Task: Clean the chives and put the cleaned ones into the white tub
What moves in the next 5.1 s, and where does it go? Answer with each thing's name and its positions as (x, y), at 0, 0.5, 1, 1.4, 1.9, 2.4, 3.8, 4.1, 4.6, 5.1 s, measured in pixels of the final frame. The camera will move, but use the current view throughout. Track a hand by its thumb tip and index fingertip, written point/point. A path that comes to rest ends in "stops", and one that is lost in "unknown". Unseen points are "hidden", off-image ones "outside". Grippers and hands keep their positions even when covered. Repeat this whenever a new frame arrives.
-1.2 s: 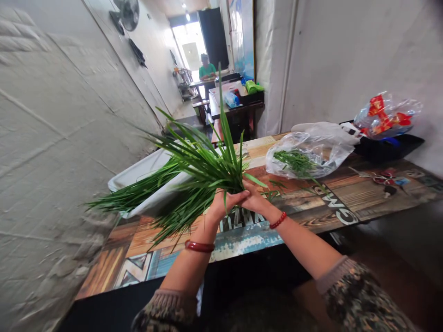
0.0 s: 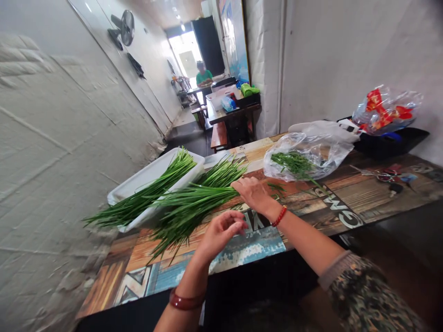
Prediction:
small bunch of green chives: (197, 200) (200, 213) (202, 215) (201, 217) (210, 212) (214, 205) (201, 190) (201, 191) (205, 192) (198, 192)
left hand: (243, 220)/(245, 218) (238, 201)/(237, 194) (231, 201)/(230, 196) (229, 203)/(231, 199) (237, 194)/(239, 189) (236, 200)/(236, 185) (194, 180)/(196, 183) (194, 179)/(196, 184) (201, 179)/(202, 187) (194, 180)/(194, 189)
right hand: (238, 190)/(235, 190) (241, 186)/(232, 182) (247, 173)/(244, 176) (255, 169)/(255, 177) (234, 190)/(230, 186) (235, 180)/(235, 186) (256, 203)/(253, 199) (260, 200)/(252, 198) (265, 188)/(257, 186) (268, 186)/(266, 185)

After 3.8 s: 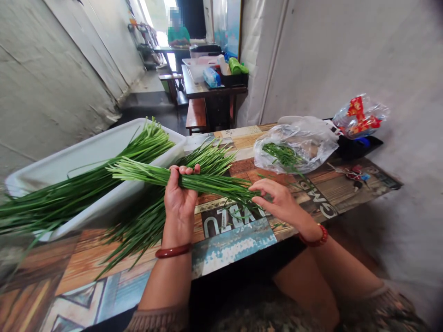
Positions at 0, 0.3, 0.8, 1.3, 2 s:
left hand: (174, 166)/(177, 171) (175, 166)/(178, 173) (184, 166)/(185, 176) (173, 167)/(174, 179) (172, 166)/(173, 177)
right hand: (254, 198)/(250, 193) (256, 193)/(246, 192) (259, 180)/(249, 178) (267, 178)/(262, 177) (248, 198)/(244, 201)

